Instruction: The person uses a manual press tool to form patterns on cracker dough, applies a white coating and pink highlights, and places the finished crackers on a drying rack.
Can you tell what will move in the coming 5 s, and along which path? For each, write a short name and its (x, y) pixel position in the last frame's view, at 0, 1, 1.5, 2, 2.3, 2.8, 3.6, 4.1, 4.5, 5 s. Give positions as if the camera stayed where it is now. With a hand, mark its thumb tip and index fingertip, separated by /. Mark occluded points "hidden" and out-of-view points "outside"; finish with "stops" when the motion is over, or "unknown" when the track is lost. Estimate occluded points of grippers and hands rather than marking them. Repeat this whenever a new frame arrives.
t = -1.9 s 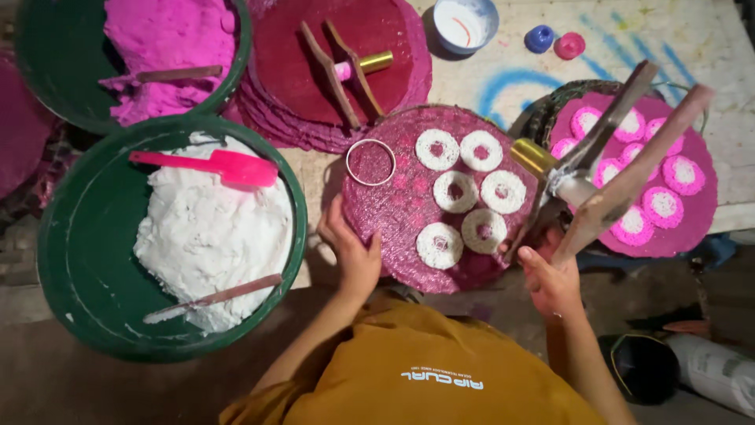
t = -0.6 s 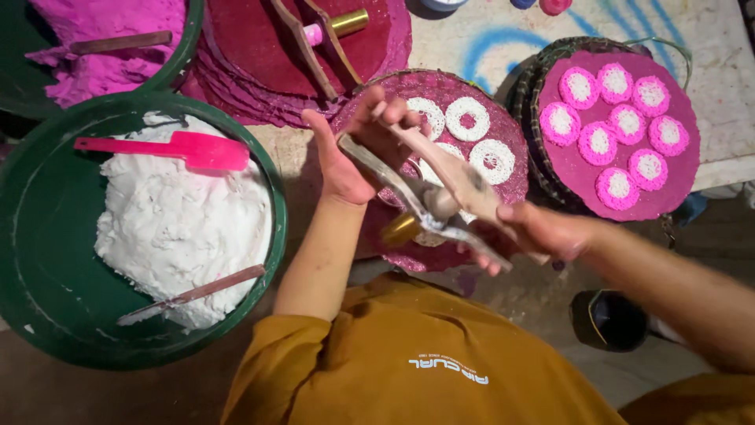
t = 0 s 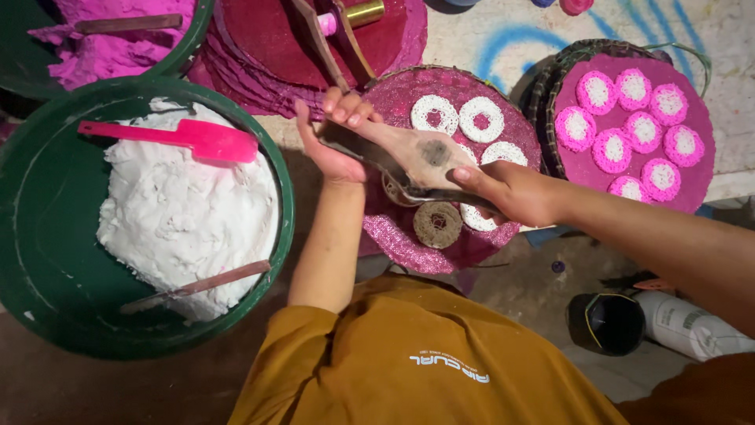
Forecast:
wooden press with brass barrel for white dough: (425, 165) (463, 148) (564, 140) (584, 158) (579, 159) (435, 118) (398, 88) (406, 101) (493, 76) (604, 147)
thin white ring mold: (401, 187) (401, 187) (413, 179) (403, 146) (389, 130) (386, 132) (382, 136) (382, 136) (382, 132) (395, 144)
left hand: (299, 102)/(329, 113) (354, 94)/(384, 92) (404, 213)/(390, 150) (407, 178)/(375, 102) (394, 159)/(359, 84) (293, 53)/(345, 60) (276, 56)/(312, 67) (296, 57)/(325, 71) (374, 144)/(382, 123) (387, 175)/(381, 93)
right hand: (461, 169)/(475, 208) (512, 155)/(519, 184) (626, 175)/(561, 169) (635, 204)/(564, 194) (623, 204)/(551, 200) (467, 118)/(472, 165) (429, 99)/(441, 116) (442, 97)/(460, 119) (530, 95)/(510, 133) (621, 181)/(563, 186)

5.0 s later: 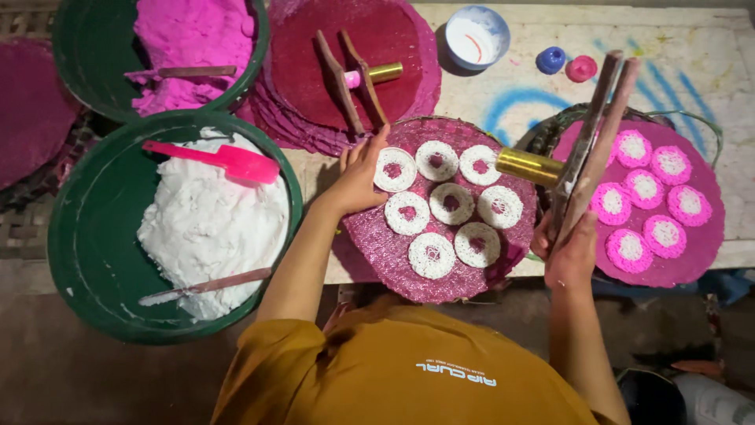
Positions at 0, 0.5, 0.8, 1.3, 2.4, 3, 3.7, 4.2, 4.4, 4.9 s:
wooden press with brass barrel for white dough: (569, 175) (543, 124) (428, 33) (391, 25) stops
wooden press with brass barrel for pink dough: (359, 78) (359, 78) (359, 78) (348, 73) (475, 227) (462, 215) (419, 180) (424, 138) (412, 133) (402, 128)
thin white ring mold: (393, 169) (355, 162) (332, 280) (315, 246) (317, 228) stops
left hand: (387, 198)/(385, 125) (367, 205)/(322, 125) (341, 305)/(317, 244) (334, 266)/(297, 227) (388, 151)/(411, 144) (372, 148)/(396, 150) (330, 111)/(349, 118) (325, 67)/(345, 70) (317, 65)/(338, 70) (304, 45)/(336, 56)
right hand: (600, 213)/(550, 218) (558, 167)/(530, 174) (426, 59)/(439, 51) (330, 112)/(359, 56) (528, 233)/(512, 275) (502, 227)/(507, 270) (458, 187)/(460, 220) (465, 144)/(465, 186) (449, 137)/(460, 178) (439, 128)/(439, 165)

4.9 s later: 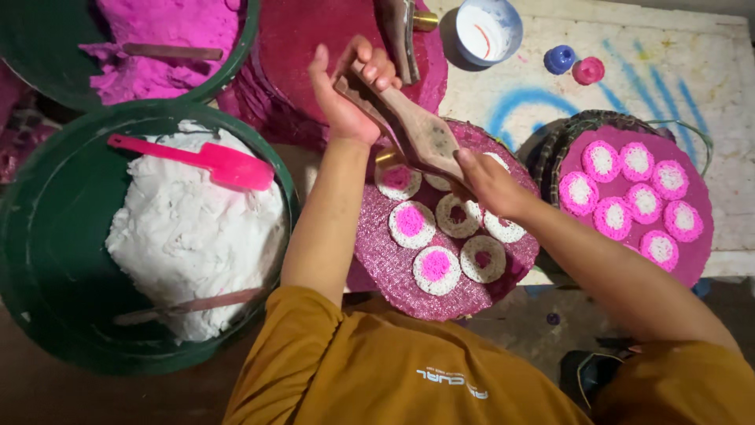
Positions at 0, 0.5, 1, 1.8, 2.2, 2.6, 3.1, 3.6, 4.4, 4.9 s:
wooden press with brass barrel for pink dough: (422, 142) (487, 137) (475, 144) (501, 173) (470, 222) outside outside outside outside outside
wooden-handled knife coated in pink dough: (156, 51) (156, 51) (156, 51) (156, 51) (156, 51) (156, 51) (156, 51) (156, 51) (154, 35) (128, 61)
left hand: (325, 47)/(362, 63) (400, 55)/(421, 71) (401, 54)/(423, 76) (411, 95)/(436, 114) (432, 299)/(461, 243) outside outside/(34, 384) (24, 217)/(32, 204) (22, 218)/(0, 205) outside
right hand: (464, 146)/(457, 181) (521, 150)/(519, 187) (514, 156)/(507, 188) (536, 188)/(535, 212) (529, 292)/(507, 239) outside outside/(159, 373) (33, 0)/outside (148, 40)/(133, 38) (122, 67)/(93, 61)

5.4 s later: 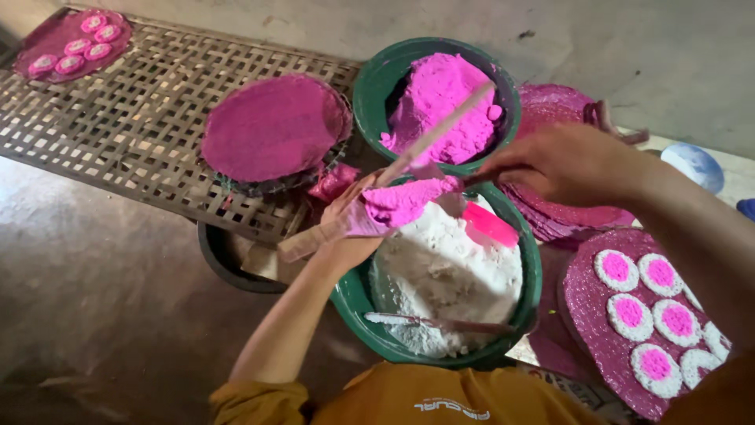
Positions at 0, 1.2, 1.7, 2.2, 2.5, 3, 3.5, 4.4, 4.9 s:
wooden press with brass barrel for pink dough: (375, 207) (377, 177) (407, 215) (409, 216) (381, 218) (359, 202) (375, 192) (476, 255) outside
wooden-handled knife coated in pink dough: (454, 185) (428, 229) (494, 215) (517, 222) (518, 236) (493, 226) (458, 221) (447, 127) (447, 127)
left hand: (398, 214)/(382, 176) (393, 193)/(376, 156) (422, 236)/(416, 203) (417, 242)/(409, 206) (401, 244)/(396, 210) (381, 216)/(378, 186) (393, 204)/(379, 170) (458, 289)/(479, 267) outside/(653, 424)
right hand: (494, 186)/(472, 174) (444, 249)/(433, 218) (455, 240)/(445, 227) (459, 243)/(453, 230) (498, 251)/(486, 237) (490, 241)/(487, 221) (464, 244)/(452, 225) (575, 210)/(579, 117) outside

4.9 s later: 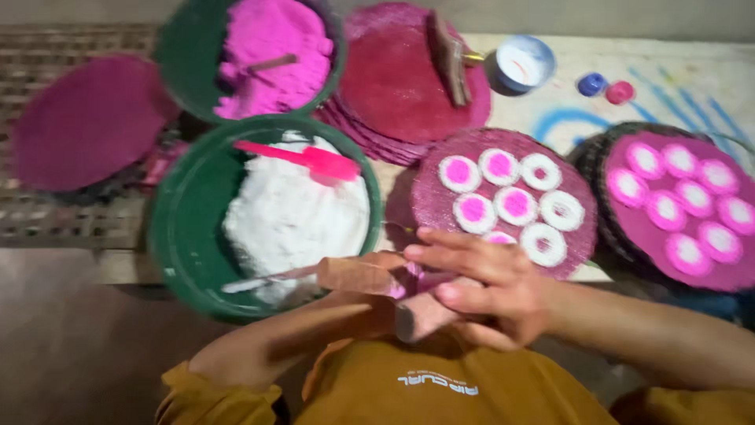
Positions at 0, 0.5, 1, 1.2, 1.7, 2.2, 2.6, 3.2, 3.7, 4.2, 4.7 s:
wooden press with brass barrel for pink dough: (407, 289) (565, 241) (665, 201) (618, 195) (537, 234) (506, 199) (508, 198) (566, 226) (569, 216) (602, 207) (585, 190)
round tray with magenta mesh and white-rimmed crackers: (505, 208) (505, 208) (500, 216) (489, 215) (499, 192) stops
left hand: (427, 318)/(444, 284) (538, 254)/(519, 222) (430, 235)/(414, 210) (424, 180)/(420, 155) (463, 165)/(503, 127) (419, 143)/(433, 136) (417, 140)/(437, 136) (487, 152)/(503, 151) (498, 130)/(524, 141) (542, 128)/(554, 134) (533, 95)/(559, 103)
right hand: (458, 312)/(446, 281) (672, 337)/(601, 298) (673, 285)/(641, 235) (639, 268)/(618, 230) (607, 232)/(542, 262) (551, 205)/(544, 235) (545, 210)/(546, 245) (618, 243)/(601, 284) (618, 231)/(589, 259) (648, 224)/(632, 257) (635, 205)/(605, 236)

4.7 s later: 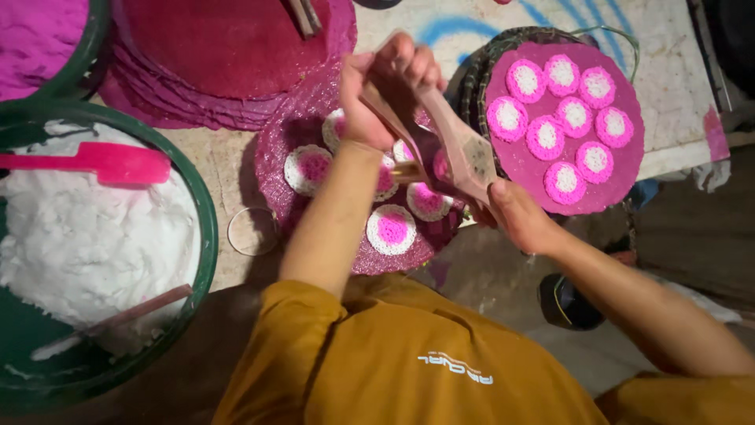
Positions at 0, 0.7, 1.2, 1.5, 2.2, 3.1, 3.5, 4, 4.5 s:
wooden press with brass barrel for pink dough: (451, 159) (249, 14) outside stops
round tray with magenta mesh and white-rimmed crackers: (360, 168) (360, 168) (386, 172) (384, 169) (384, 198) (370, 197) (399, 179) (419, 117) (528, 63)
small pink plastic cap: outside outside outside outside outside (544, 10) (568, 37) (606, 46) (606, 46)
small blue plastic cap: outside outside outside outside outside outside (584, 19) (562, 166) (642, 168)
small blue plastic cap: hidden hidden hidden hidden hidden (541, 5) (565, 28) (531, 169) (539, 162)
left hand: (361, 45)/(396, 57) (223, 276)/(235, 266) (293, 236)/(292, 214) (302, 232)/(298, 221) (310, 266)/(301, 258) (321, 257)/(313, 248) (346, 263)/(338, 244) (357, 220)/(345, 202) (438, 171)/(428, 152)
right hand: (499, 180)/(475, 208) (254, 68)/(287, 23) (485, 65)/(492, 48) (583, 23)/(586, 17) (488, 0)/outside outside (609, 20)/(607, 8) (592, 164)/(593, 149) (672, 170)/(675, 164)

